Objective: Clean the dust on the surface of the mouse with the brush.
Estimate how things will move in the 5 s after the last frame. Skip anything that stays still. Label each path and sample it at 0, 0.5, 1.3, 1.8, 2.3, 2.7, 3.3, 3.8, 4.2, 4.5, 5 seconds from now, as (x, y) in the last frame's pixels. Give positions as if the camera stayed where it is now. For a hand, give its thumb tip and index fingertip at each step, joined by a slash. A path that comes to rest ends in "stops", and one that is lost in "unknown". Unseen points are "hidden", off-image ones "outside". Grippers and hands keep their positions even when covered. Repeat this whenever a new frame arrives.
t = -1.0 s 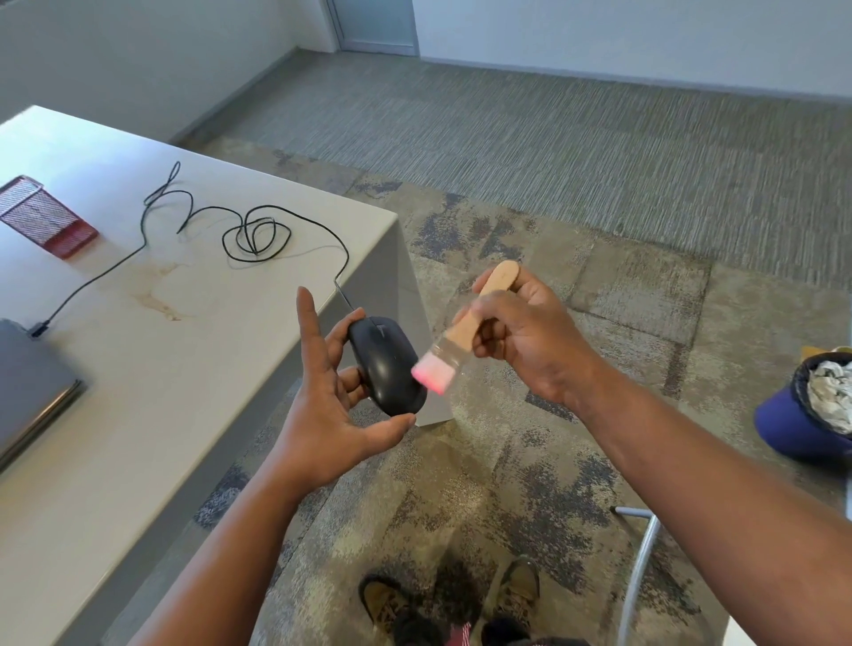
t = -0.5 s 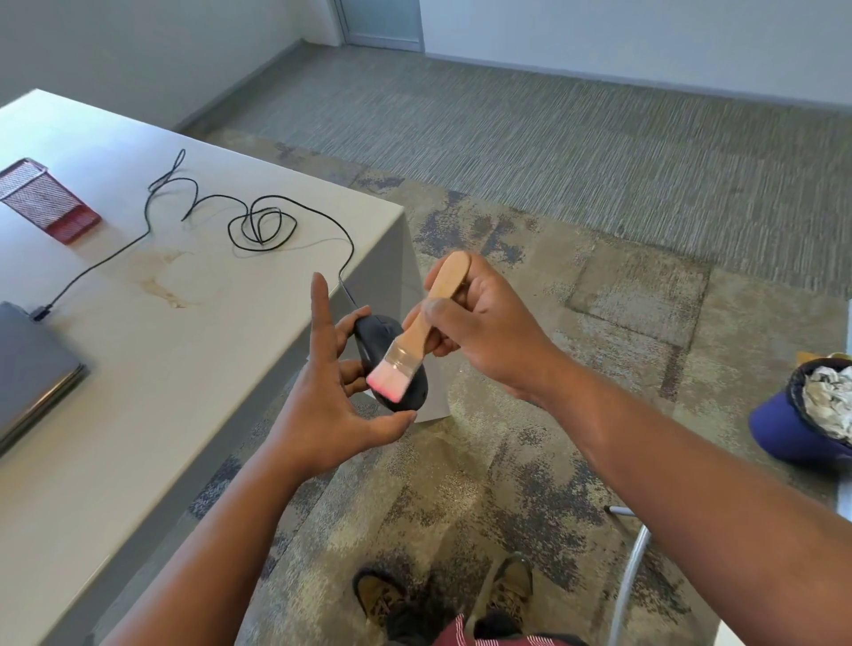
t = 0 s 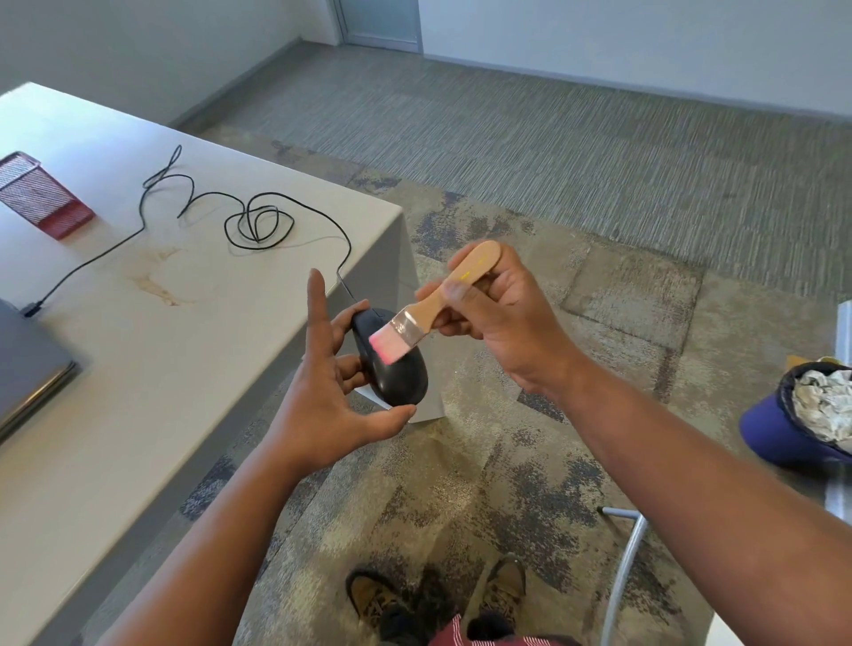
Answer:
black wired mouse: (390, 357) (387, 356) (398, 355) (412, 363) (413, 373) (411, 367) (421, 369) (419, 364) (411, 354) (409, 351) (402, 360)
wooden brush with pink bristles: (434, 304) (451, 311) (464, 342) (424, 294) (389, 345) (430, 342) (419, 315) (426, 338) (458, 341) (481, 340) (470, 276)
left hand: (408, 417)/(320, 274) (408, 418)/(317, 277) (419, 420)/(328, 280) (425, 418)/(334, 270) (431, 412)/(327, 265) (427, 419)/(331, 264) (432, 420)/(341, 260) (428, 413)/(339, 256) (430, 411)/(332, 256) (419, 411)/(320, 257) (410, 418)/(305, 266)
right hand: (450, 285)/(457, 268) (455, 296)/(457, 277) (472, 327)/(470, 314) (433, 290)/(429, 283) (402, 350)/(389, 347) (419, 335)/(423, 327) (410, 310)/(412, 300) (424, 332)/(417, 320) (462, 339)/(454, 324) (493, 330)/(491, 310) (485, 258)/(488, 246)

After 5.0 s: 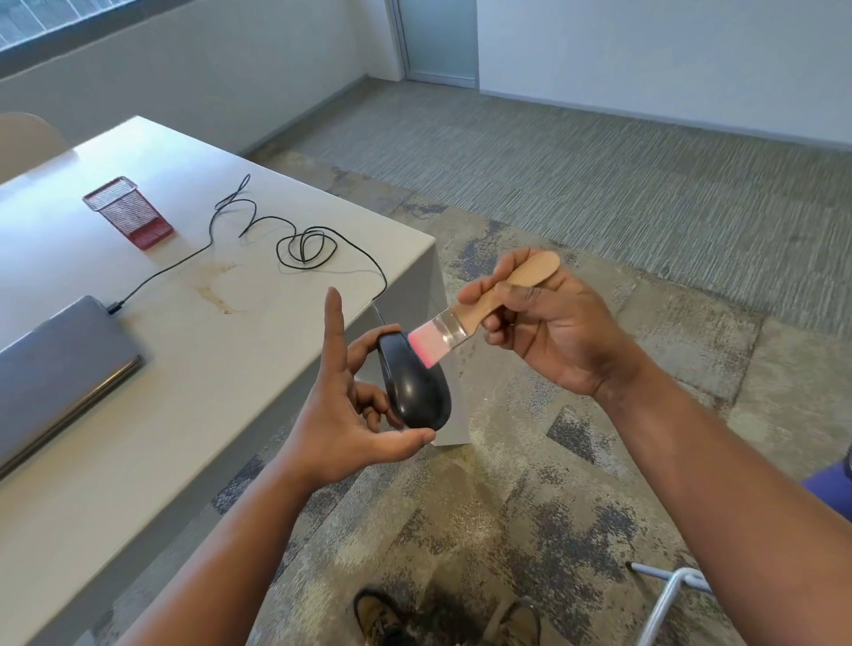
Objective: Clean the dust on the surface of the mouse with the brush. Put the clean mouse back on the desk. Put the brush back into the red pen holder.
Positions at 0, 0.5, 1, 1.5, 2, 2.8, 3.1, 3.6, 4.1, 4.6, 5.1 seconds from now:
black wired mouse: (414, 382) (398, 378) (358, 354) (339, 325) (313, 275) (299, 257) (299, 259) (293, 255) (301, 254) stops
wooden brush with pink bristles: (481, 310) (476, 313) (409, 329) (399, 310) (299, 263) (282, 234) (281, 234) (283, 226) (189, 166) (92, 155) (111, 194)
left hand: (418, 438)/(335, 291) (402, 434)/(318, 291) (356, 404)/(271, 275) (329, 366)/(249, 249) (288, 313)/(228, 221) (253, 238)/(250, 216) (256, 240)/(252, 221) (250, 243)/(248, 226) (147, 235)/(106, 211) (153, 233)/(97, 208) (150, 237)/(119, 211)
right hand: (496, 295)/(499, 283) (481, 294)/(486, 282) (412, 310)/(413, 294) (344, 280)/(360, 298) (271, 295)/(295, 285) (260, 258)/(289, 238) (257, 257)/(289, 237) (254, 230)/(288, 229) (158, 113)/(177, 145) (91, 158)/(95, 154) (109, 192)/(103, 191)

